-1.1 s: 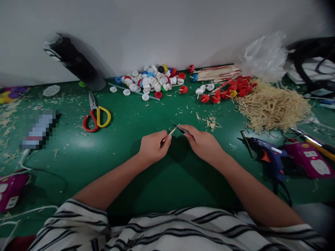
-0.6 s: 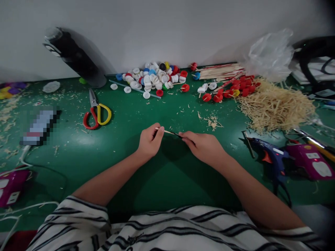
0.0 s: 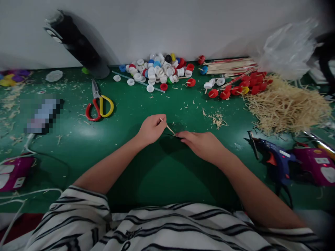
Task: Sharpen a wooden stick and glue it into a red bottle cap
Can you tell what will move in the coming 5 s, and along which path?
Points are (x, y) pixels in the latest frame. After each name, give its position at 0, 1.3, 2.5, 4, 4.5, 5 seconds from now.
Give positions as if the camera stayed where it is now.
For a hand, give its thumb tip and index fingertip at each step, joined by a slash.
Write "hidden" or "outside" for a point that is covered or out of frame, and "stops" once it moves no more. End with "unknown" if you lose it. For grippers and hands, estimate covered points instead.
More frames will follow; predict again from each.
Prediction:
short wooden stick: (167, 126) (172, 120) stops
slim black craft knife: (177, 137) (179, 122) (175, 128) (177, 124) stops
left hand: (163, 123)/(158, 128) (179, 103)/(170, 112) (181, 103)/(168, 112) (179, 100)/(168, 112) stops
right hand: (184, 139)/(176, 135) (183, 123)/(185, 124) (178, 129)/(181, 131) (179, 126)/(181, 128) stops

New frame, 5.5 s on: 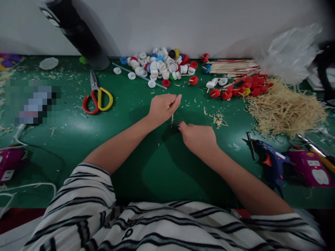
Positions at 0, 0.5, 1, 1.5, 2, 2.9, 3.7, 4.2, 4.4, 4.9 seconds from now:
slim black craft knife: (178, 125) (177, 122) (178, 125) (183, 127) (179, 122) (179, 122) (183, 127) (190, 128) (195, 127) (198, 134)
left hand: (183, 96)/(168, 109) (184, 98)/(171, 107) (183, 101)/(173, 109) (185, 103)/(176, 111) (186, 103)/(177, 110) unknown
right hand: (182, 128)/(183, 130) (181, 125)/(182, 127) (184, 129)/(184, 129) (185, 129)/(188, 130) (182, 123)/(184, 126) (182, 124)/(184, 127) (187, 130)/(188, 131) (191, 130)/(194, 131) (189, 128)/(192, 127) (194, 133)/(185, 135)

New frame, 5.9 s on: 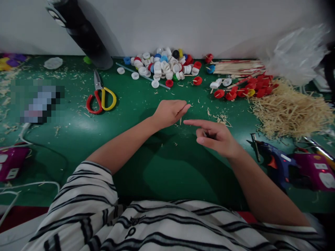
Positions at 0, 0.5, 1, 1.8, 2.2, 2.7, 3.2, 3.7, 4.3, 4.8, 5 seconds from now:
slim black craft knife: (208, 135) (204, 129) (194, 125) (187, 121) (186, 121) (186, 120) (186, 121) (186, 120) (186, 119) (185, 122) (186, 124)
left hand: (190, 106)/(179, 114) (190, 106)/(179, 114) (191, 105)/(179, 113) (192, 106)/(180, 113) (192, 106)/(180, 113) (192, 106)/(179, 113) (192, 106)/(177, 113) (192, 103)/(174, 112) (197, 103)/(175, 112) stops
right hand: (194, 138)/(183, 125) (196, 131)/(190, 126) (194, 125)/(189, 123) (193, 122)/(187, 122) (192, 123)/(187, 123) (192, 123)/(186, 123) (192, 123)/(186, 124) (191, 122)/(186, 122) (191, 122)/(187, 123) (190, 123)/(187, 124) (189, 125)/(188, 127)

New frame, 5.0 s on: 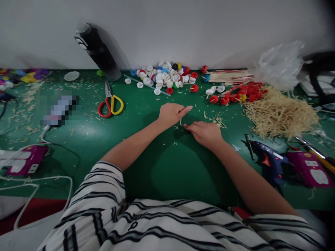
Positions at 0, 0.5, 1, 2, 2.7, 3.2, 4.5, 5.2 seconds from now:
left hand: (193, 107)/(174, 115) (192, 106)/(173, 115) (190, 104)/(174, 116) (183, 111)/(177, 117) (183, 110)/(175, 117) (185, 109)/(173, 117) (182, 108)/(176, 117) (181, 110)/(175, 118)

